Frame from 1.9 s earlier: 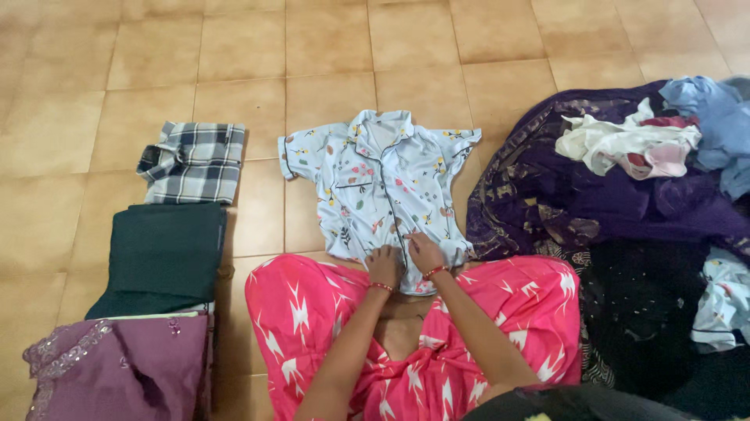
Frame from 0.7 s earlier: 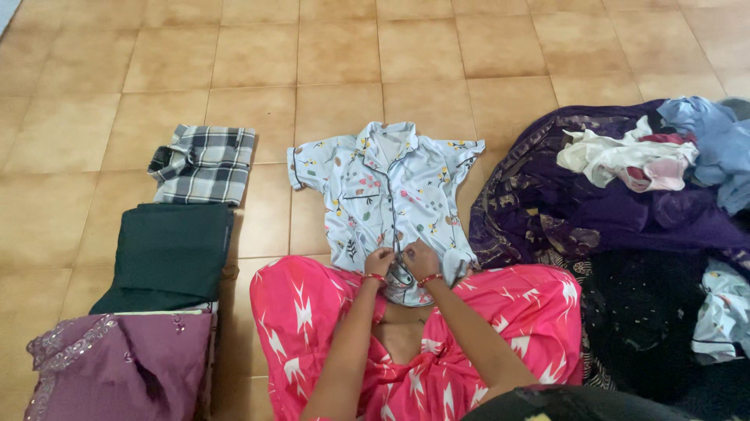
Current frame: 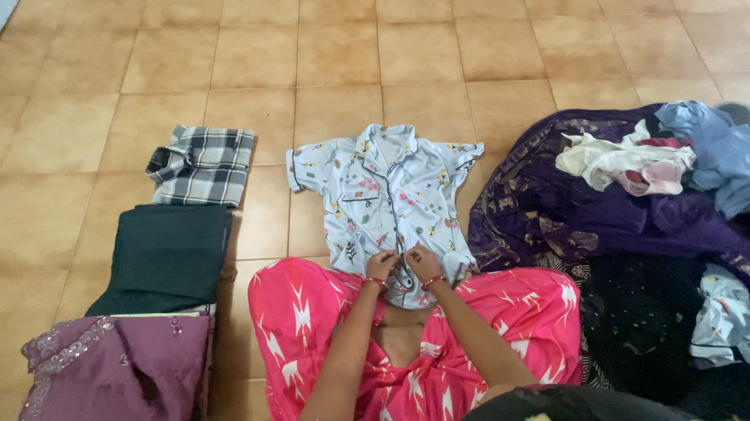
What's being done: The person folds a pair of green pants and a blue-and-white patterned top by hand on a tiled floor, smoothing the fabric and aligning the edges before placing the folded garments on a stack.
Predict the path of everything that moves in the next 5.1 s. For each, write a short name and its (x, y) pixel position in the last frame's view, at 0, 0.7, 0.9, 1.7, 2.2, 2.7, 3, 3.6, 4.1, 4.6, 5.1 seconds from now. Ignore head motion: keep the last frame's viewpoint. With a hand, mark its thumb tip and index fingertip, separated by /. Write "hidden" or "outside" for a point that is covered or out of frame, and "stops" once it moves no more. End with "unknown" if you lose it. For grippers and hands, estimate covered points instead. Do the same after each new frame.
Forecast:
light blue floral pajama top: (391, 207) (391, 206) (392, 207) (392, 208) (393, 208) (387, 192) (381, 190) (384, 203) (385, 213) (386, 209) (411, 212)
left hand: (400, 251)/(401, 248) (404, 253)/(401, 248) (405, 253)/(401, 249) (402, 253)/(402, 247) (401, 250)/(399, 245) (398, 232)/(400, 217) (386, 237)/(388, 222) (391, 279)/(389, 270) (409, 288)/(402, 269) (452, 267)/(445, 261) (454, 260)/(461, 240)
right hand: (403, 253)/(405, 252) (398, 253)/(400, 251) (398, 252)/(400, 249) (401, 250)/(402, 247) (401, 250)/(403, 246) (416, 241)/(417, 237) (429, 253)/(430, 245) (465, 233)/(461, 241) (444, 254)/(457, 237) (450, 267)/(453, 257) (494, 264)/(483, 258)

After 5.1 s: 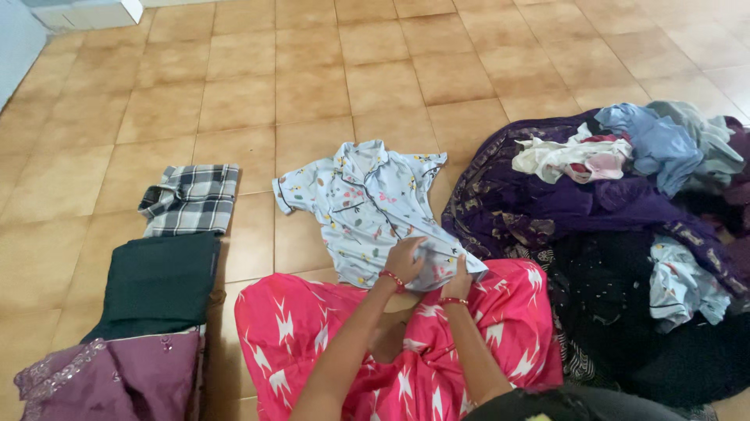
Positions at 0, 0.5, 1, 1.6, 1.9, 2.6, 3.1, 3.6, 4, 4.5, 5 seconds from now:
light blue floral pajama top: (380, 219) (399, 243) (438, 288) (450, 285) (450, 286) (444, 282) (411, 203) (369, 234) (359, 196) (349, 164) (345, 204)
left hand: (422, 256)/(426, 237) (434, 253)/(451, 230) (395, 290)/(391, 288) (406, 237)/(399, 234) (386, 246)/(383, 247) (392, 237)/(389, 236) (270, 150)/(275, 158) (184, 190)/(194, 200) (213, 146)/(218, 149) (235, 199)/(233, 205) (267, 260)/(259, 259)
right hand: (459, 256)/(450, 254) (484, 255)/(468, 247) (553, 267)/(539, 251) (583, 279)/(568, 260) (586, 277)/(570, 257) (581, 273)/(561, 256) (561, 217)/(550, 214) (527, 193)/(524, 190) (484, 130)/(482, 125) (462, 178)/(458, 172) (435, 222)/(440, 217)

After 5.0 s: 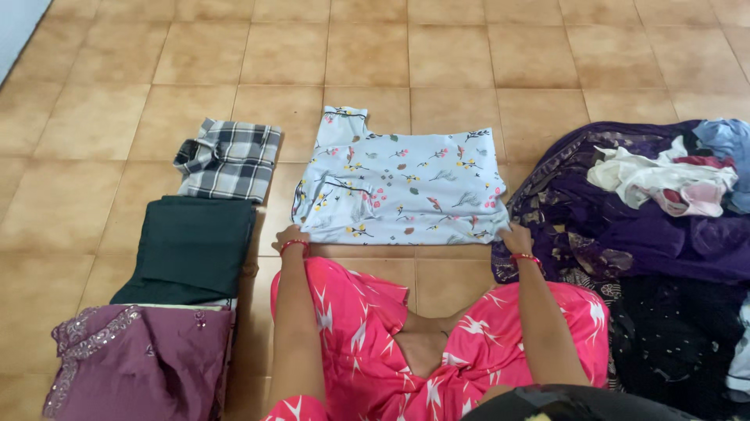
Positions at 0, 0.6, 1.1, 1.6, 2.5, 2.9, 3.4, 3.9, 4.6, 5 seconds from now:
light blue floral pajama top: (398, 188) (395, 203) (398, 202) (396, 196) (402, 193) (396, 197) (397, 204) stops
left hand: (307, 233)/(299, 229) (297, 239)/(291, 243) (321, 221)/(309, 203) (315, 202)/(309, 202) (308, 203)/(296, 198) (305, 228)/(296, 227) (306, 245)/(293, 243) (299, 231)/(292, 228) (394, 248)/(387, 239) (396, 258)/(387, 247)
right hand: (494, 226)/(499, 221) (503, 251)/(505, 246) (494, 235)/(495, 223) (500, 221)/(502, 218) (497, 227)/(512, 210) (500, 233)/(505, 223) (497, 251)/(490, 241) (494, 250)/(488, 236) (486, 241)/(486, 227) (485, 231)/(492, 222)

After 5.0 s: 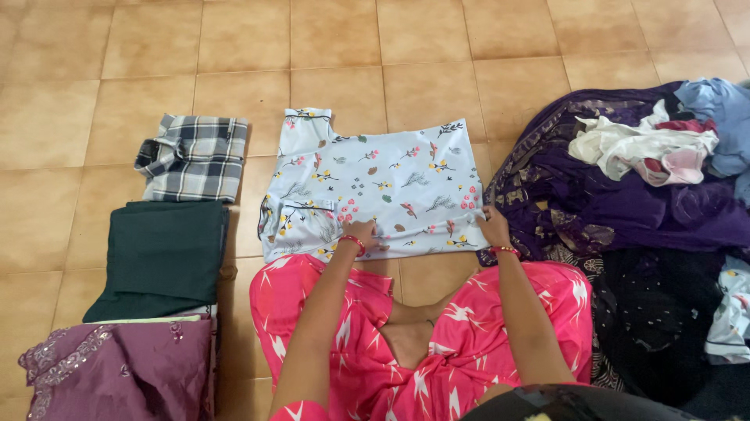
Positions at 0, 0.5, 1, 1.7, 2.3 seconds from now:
left hand: (383, 246)/(373, 236) (400, 234)/(398, 217) (411, 251)/(401, 220) (339, 198)/(333, 184) (316, 172)/(300, 154)
right hand: (471, 213)/(479, 202) (453, 218)/(461, 199) (446, 221)/(472, 198) (404, 207)/(414, 186) (430, 169)/(451, 147)

